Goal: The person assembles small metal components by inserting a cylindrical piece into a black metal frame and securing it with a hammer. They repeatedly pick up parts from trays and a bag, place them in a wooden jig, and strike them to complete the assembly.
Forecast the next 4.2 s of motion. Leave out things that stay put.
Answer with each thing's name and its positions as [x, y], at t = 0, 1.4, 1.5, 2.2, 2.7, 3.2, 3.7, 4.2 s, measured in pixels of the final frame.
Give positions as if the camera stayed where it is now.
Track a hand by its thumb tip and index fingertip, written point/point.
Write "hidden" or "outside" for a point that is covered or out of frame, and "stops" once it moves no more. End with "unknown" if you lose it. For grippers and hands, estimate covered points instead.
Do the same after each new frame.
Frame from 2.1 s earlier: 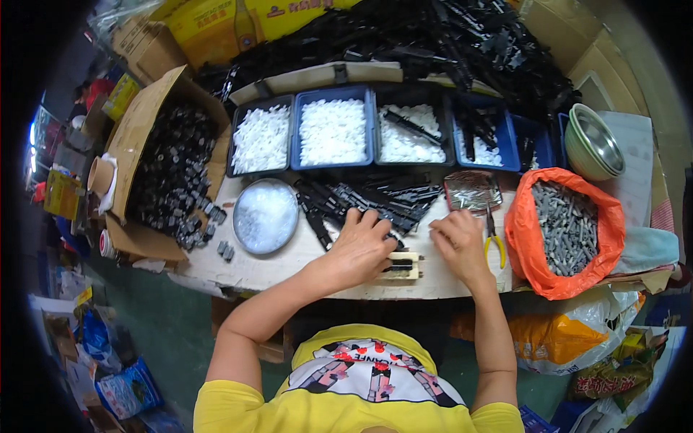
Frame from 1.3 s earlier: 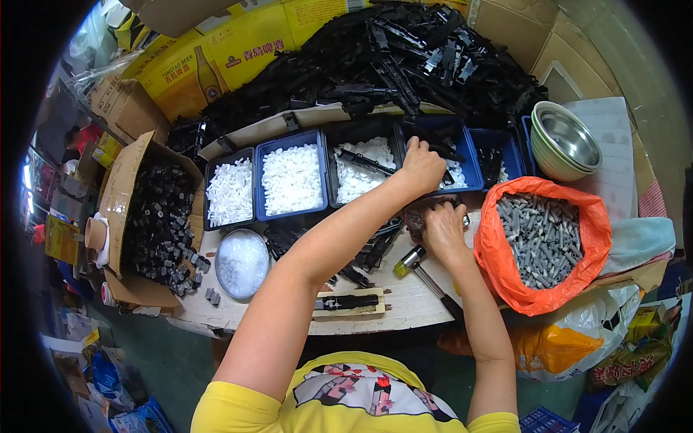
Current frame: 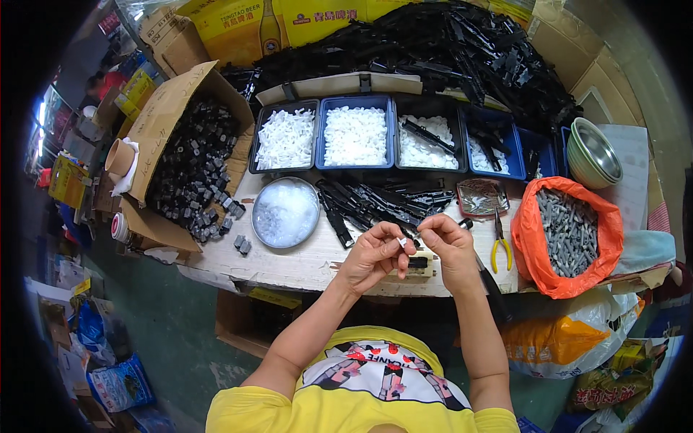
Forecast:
black metal frame: [412, 263] [412, 263] [412, 263] [390, 262] [399, 262] [388, 262] stops
left hand: [393, 241]/[399, 234] [395, 253]/[395, 246] [384, 254]/[384, 248] [389, 268]/[387, 264] [393, 268]/[395, 259] [362, 218]/[361, 206] [306, 133]/[302, 131] [268, 187]/[269, 182]
right hand: [422, 233]/[420, 229] [412, 258]/[413, 252] [412, 259]/[412, 253] [398, 265]/[399, 262] [496, 230]/[496, 226] [553, 237]/[559, 230] [554, 237]/[559, 232] [569, 236]/[570, 236]

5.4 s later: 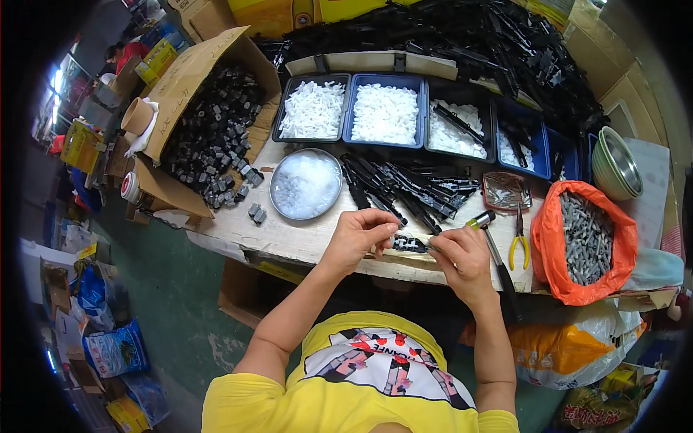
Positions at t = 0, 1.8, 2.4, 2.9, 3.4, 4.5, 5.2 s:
black cover piece: hidden hidden hidden hidden [456, 185] [442, 180] [419, 243]
left hand: [394, 225]/[398, 223] [408, 252]/[412, 233] [407, 253]/[410, 249] [407, 253]/[411, 250] [405, 255]/[410, 250] [405, 256]/[410, 249] [404, 254]/[412, 235]
right hand: [435, 252]/[436, 243] [446, 254]/[447, 251] [442, 251]/[447, 251] [438, 253]/[453, 255] [436, 248]/[450, 251] [460, 191]/[462, 184] [427, 255]/[434, 236]

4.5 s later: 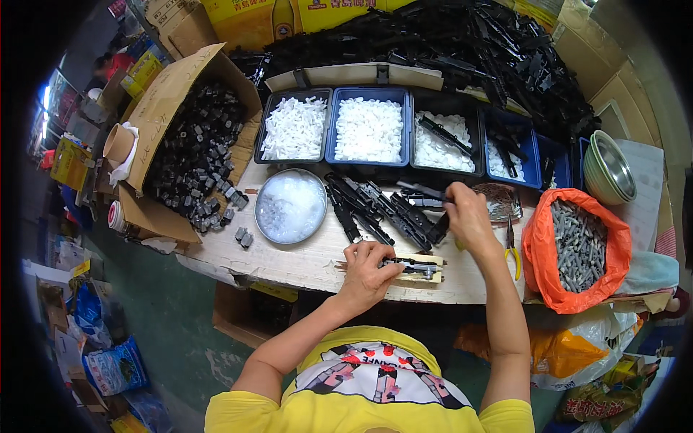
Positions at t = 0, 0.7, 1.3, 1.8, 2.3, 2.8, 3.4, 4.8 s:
hammer with yellow head: [487, 269] [487, 269] [487, 269] [470, 284] [464, 297] [458, 293] [433, 271] [480, 267]
black metal frame: [407, 265] [405, 267] [409, 266] [408, 266] [408, 266] [398, 263] [393, 262] [413, 264]
black cover piece: [429, 195] [408, 262] [412, 264] [411, 264] [410, 264] [400, 260] [395, 260] [416, 263]
left hand: [394, 275]/[399, 268] [393, 274]/[400, 256] [383, 273]/[397, 262] [385, 273]/[405, 269] [390, 275]/[406, 268] [371, 263]/[377, 261] [369, 268]/[377, 262] [407, 272]/[422, 253]
right hand: [448, 205]/[450, 198] [416, 274]/[422, 255] [452, 267]/[461, 250] [468, 281]/[469, 270] [443, 290]/[450, 286] [442, 286]/[451, 288] [425, 262]/[433, 266] [491, 263]/[496, 252]

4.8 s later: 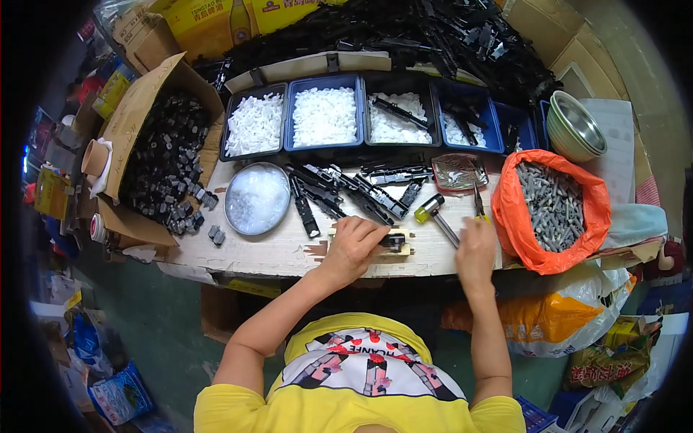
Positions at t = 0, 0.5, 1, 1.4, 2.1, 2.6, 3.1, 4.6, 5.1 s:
yellow-handled pliers: [480, 213] [470, 226] [388, 260] [375, 273] [467, 209] [474, 203] hidden [475, 208] [475, 208]
black metal frame: [381, 240] [348, 250] [345, 256] [327, 287] [258, 252] [238, 307] hidden hidden hidden
black metal frame: [402, 114] [402, 114] [402, 114] [402, 114] [402, 114] [402, 114] [397, 110] [355, 240] [372, 242]
black cover piece: [384, 239] [348, 250] [345, 256] [327, 287] [258, 252] [238, 307] hidden hidden hidden
small grey block: [219, 237] [219, 237] [219, 237] [219, 237] [219, 237] [219, 237] [219, 237] [346, 242] [346, 242]
left hand: [376, 249]/[388, 228] [356, 231]/[362, 219] [364, 251]/[364, 234] [341, 259]/[355, 264] [255, 238]/[264, 236] [244, 299]/[238, 299] [222, 282]/[217, 280] [347, 247]/[348, 233] [344, 239]/[340, 234]
right hand: [464, 232]/[466, 221] [463, 229]/[470, 232] [389, 273]/[397, 262] [385, 287]/[394, 277] [467, 212]/[473, 213] [470, 214]/[484, 211] [413, 118]/[412, 107] [365, 247]/[359, 233] [400, 213]/[399, 207]

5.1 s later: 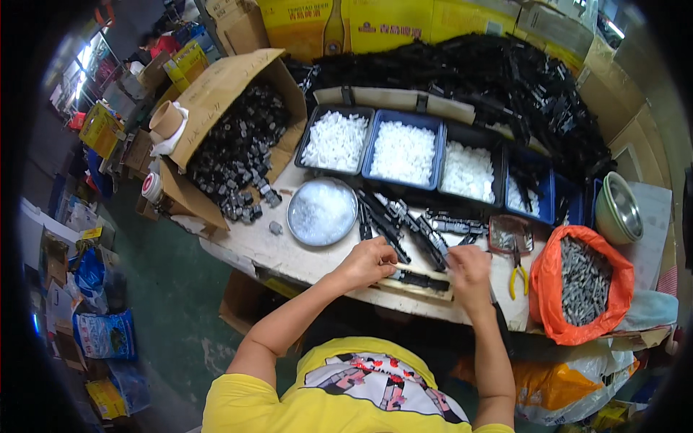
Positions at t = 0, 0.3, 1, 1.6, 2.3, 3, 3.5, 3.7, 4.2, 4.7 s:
small white plastic part: hidden hidden hidden hidden [439, 235] [421, 247] [412, 259] [410, 260] [405, 267] hidden
left hand: [394, 271]/[392, 265] [415, 172]/[402, 165] [403, 159]/[409, 156] [414, 212]/[419, 203] [430, 263]/[433, 234] [419, 267]/[423, 237] [409, 264]/[413, 253] [410, 268]/[415, 256] [400, 276]/[405, 264] [411, 271]/[413, 258]
right hand: [451, 260]/[452, 255] [506, 240]/[513, 232] [501, 234]/[502, 228] [488, 227]/[487, 224] [444, 245]/[443, 243] [429, 249]/[428, 247] [419, 262]/[421, 258] [415, 263]/[417, 260] [415, 279]/[413, 275] [498, 240]/[501, 236]

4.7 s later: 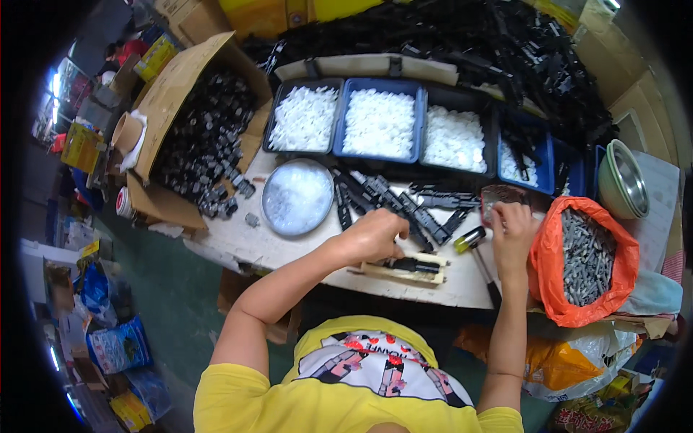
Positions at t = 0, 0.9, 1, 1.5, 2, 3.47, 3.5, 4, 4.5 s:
small white plastic part: hidden [454, 138] [456, 152] [437, 232] [426, 248] hidden hidden hidden hidden
small white plastic part: hidden hidden hidden hidden hidden hidden hidden [518, 153] [449, 236]
left hand: [399, 252]/[400, 238] [458, 145]/[459, 138] [456, 155]/[455, 149] [433, 234]/[440, 226] [421, 248]/[422, 248] [509, 169]/[510, 166] [508, 169]/[510, 167] [517, 153]/[523, 151] [448, 241]/[455, 234]
right hand: [493, 214]/[496, 210] [511, 208]/[510, 204] [503, 208]/[503, 205] [453, 232]/[455, 228] [433, 245]/[434, 237] [495, 209]/[493, 206] [492, 210]/[491, 208] [513, 211]/[512, 205] [469, 235]/[472, 227]

